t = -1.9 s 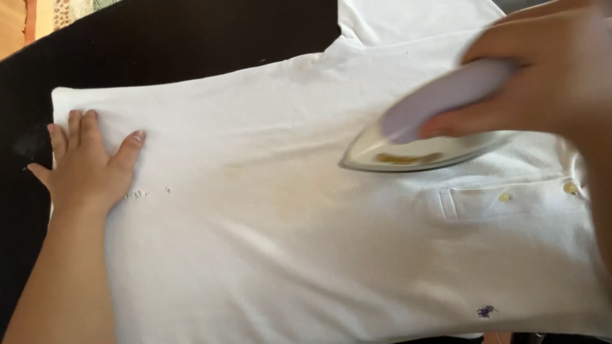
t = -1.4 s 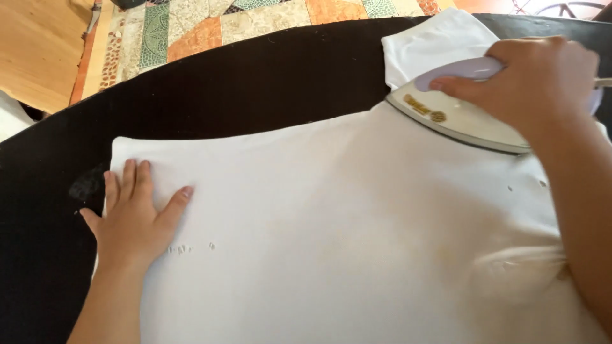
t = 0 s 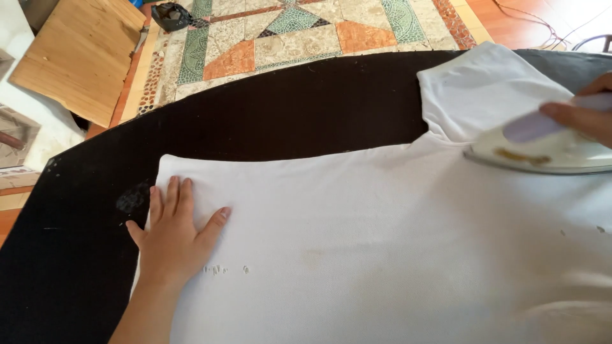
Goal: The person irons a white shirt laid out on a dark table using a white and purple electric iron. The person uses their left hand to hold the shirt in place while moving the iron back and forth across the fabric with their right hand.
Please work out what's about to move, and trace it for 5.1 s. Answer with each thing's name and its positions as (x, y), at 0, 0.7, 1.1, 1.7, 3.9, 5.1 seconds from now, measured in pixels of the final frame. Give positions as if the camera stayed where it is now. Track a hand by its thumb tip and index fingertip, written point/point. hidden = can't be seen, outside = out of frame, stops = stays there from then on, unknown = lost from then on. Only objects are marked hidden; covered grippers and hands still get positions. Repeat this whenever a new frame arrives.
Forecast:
white and purple electric iron: hidden (553, 136) (556, 142) (555, 139) (580, 133) (532, 123)

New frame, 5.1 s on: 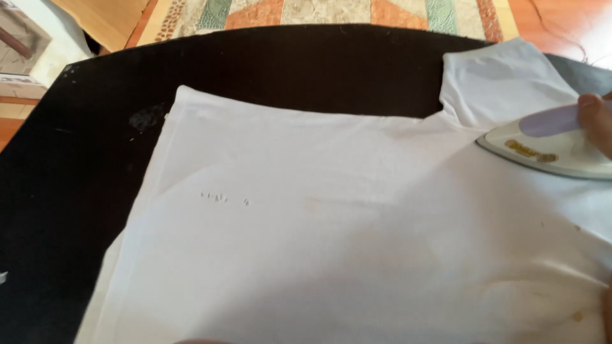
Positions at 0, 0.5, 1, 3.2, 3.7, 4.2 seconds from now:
white and purple electric iron: (555, 140) (581, 147) (586, 148) hidden hidden hidden
right hand: (577, 94)/(594, 108) (611, 105)/outside outside (509, 49)/(493, 70) unknown

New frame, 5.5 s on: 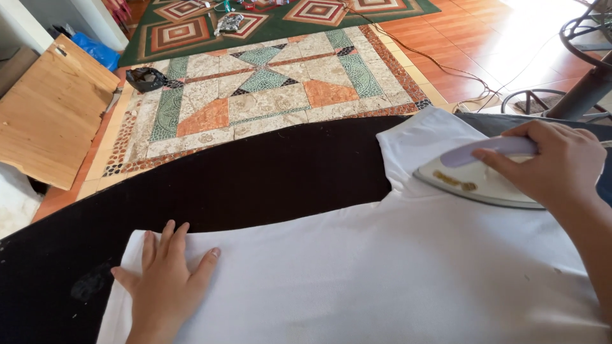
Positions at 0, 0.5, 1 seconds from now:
white and purple electric iron: (492, 172) (512, 191) (505, 189)
right hand: (481, 153)/(511, 141) (508, 160)/(525, 158) (523, 157)/(532, 158)

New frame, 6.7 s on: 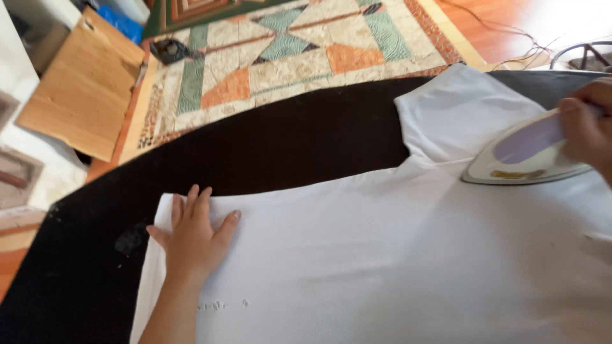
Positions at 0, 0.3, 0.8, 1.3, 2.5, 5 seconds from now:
white and purple electric iron: (535, 151) (520, 153) (560, 193) (501, 173) (536, 123) hidden
left hand: (235, 211)/(209, 189) (231, 217)/(207, 193) (235, 248)/(205, 218) (239, 250)/(210, 219) (210, 251)/(195, 220) (209, 253)/(194, 221)
right hand: (568, 103)/(563, 112) (538, 109)/(551, 117) (554, 190)/(600, 164) (472, 162)/(510, 150) (517, 102)/(564, 91) unknown

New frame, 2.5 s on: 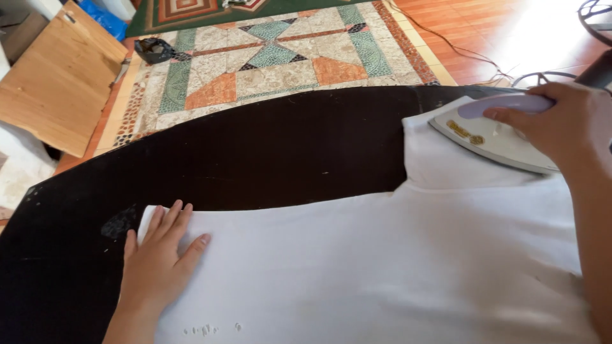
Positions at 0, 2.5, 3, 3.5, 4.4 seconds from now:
white and purple electric iron: (502, 132) hidden hidden (474, 219) (241, 228)
left hand: (205, 235)/(189, 206) (203, 237)/(188, 207) (204, 235)/(189, 205) (161, 237)/(171, 215) (160, 238)/(167, 217)

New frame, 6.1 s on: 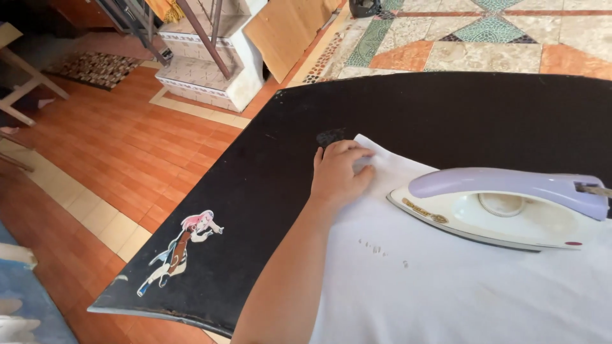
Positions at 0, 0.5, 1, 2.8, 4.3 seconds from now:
white and purple electric iron: (502, 208) (502, 208) (502, 208) hidden outside
left hand: (369, 167)/(375, 157) (341, 170)/(366, 154) (335, 178)/(357, 153) (335, 177)/(359, 162) (337, 182)/(344, 161)

